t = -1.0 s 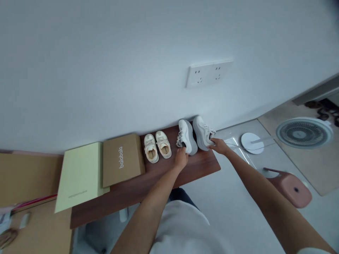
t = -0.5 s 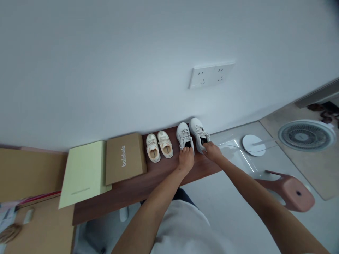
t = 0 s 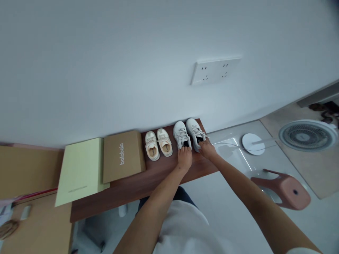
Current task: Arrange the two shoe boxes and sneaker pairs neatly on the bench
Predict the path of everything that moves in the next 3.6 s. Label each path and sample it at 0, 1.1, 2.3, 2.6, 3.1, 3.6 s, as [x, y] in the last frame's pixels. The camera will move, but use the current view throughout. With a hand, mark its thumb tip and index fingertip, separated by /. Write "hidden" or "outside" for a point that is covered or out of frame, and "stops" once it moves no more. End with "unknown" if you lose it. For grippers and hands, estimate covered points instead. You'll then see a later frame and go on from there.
pale yellow shoe box: [82, 170] [82, 170] [69, 184] [76, 176] [79, 175] [79, 175]
brown balabala shoe box: [123, 155] [123, 155] [123, 155] [123, 155] [122, 158] [122, 166]
left hand: [188, 152]/[189, 152] [128, 208]/[130, 213] [50, 222]/[40, 207] [79, 212]/[78, 195] [106, 181]/[110, 170] [127, 195]/[126, 177]
right hand: [201, 150]/[200, 148] [178, 188]/[177, 182] [76, 193]/[75, 199] [94, 187]/[93, 190] [137, 164]/[144, 159] [142, 169]/[143, 170]

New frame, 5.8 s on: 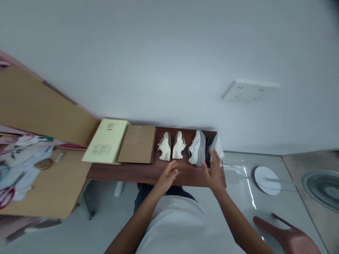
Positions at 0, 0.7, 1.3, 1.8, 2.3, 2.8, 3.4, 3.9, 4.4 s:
pale yellow shoe box: [107, 141] [106, 141] [96, 141] [112, 142] [114, 143] stops
left hand: [176, 170]/[175, 161] [95, 163]/[95, 154] [74, 157]/[74, 145] [93, 152]/[91, 144] [96, 150]/[96, 145] [97, 149]/[98, 143] [96, 148]/[97, 143] [97, 148]/[102, 147] [96, 149]/[101, 148]
right hand: [202, 164]/[209, 152] [135, 165]/[133, 154] [85, 158]/[107, 141] [102, 155]/[122, 146] [107, 152]/[125, 146] [108, 151]/[126, 145] [107, 149]/[123, 143] stops

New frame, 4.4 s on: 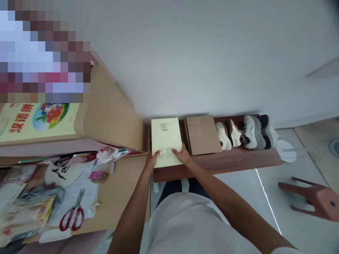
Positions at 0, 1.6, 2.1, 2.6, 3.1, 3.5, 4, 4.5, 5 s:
left hand: [160, 150]/[158, 148] [163, 155]/[154, 146] [152, 148]/[157, 147] [161, 149]/[166, 151] [157, 150]/[157, 151] [157, 150]/[155, 150] [159, 149]/[156, 149] [160, 148]/[149, 145] [194, 145]/[182, 137]

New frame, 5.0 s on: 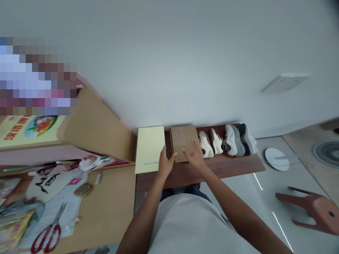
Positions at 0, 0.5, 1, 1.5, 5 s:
left hand: [175, 153]/[165, 146] [179, 151]/[171, 148] [177, 150]/[174, 149] [172, 149]/[172, 146] [172, 153]/[169, 152]
right hand: [182, 150]/[190, 140] [191, 149]/[198, 142] [190, 150]/[199, 142] unknown

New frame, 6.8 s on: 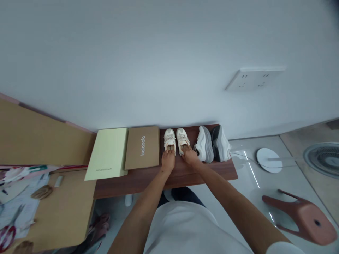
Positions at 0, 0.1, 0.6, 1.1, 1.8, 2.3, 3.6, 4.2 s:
white sneaker with grey sole: [221, 143] [221, 143] [221, 143] [221, 142] [223, 140] [219, 137] [220, 140] [220, 140]
left hand: [172, 154]/[175, 152] [172, 153]/[176, 152] [171, 153]/[174, 152] [194, 160]/[194, 153] [205, 158]/[203, 154] [211, 156]/[210, 154] [132, 198]/[134, 205] [91, 169]/[89, 162]
right hand: [183, 155]/[181, 152] [182, 155]/[180, 152] [181, 154]/[179, 150] [220, 151]/[222, 147] [226, 156]/[226, 152] [222, 153]/[222, 153] [167, 186]/[162, 187] [122, 166]/[124, 153]

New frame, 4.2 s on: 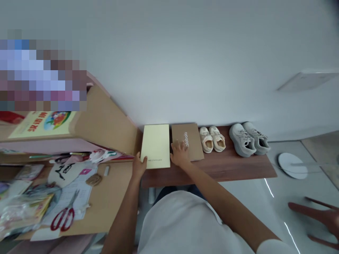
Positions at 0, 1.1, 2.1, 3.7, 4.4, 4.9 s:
left hand: [146, 157]/[142, 152] [156, 162]/[148, 150] [182, 154]/[178, 149] [234, 153]/[228, 148] [241, 146]/[239, 144] [221, 146]/[206, 140]
right hand: [172, 156]/[172, 145] [163, 151]/[156, 157] [203, 150]/[200, 149] [259, 148]/[259, 145] unknown

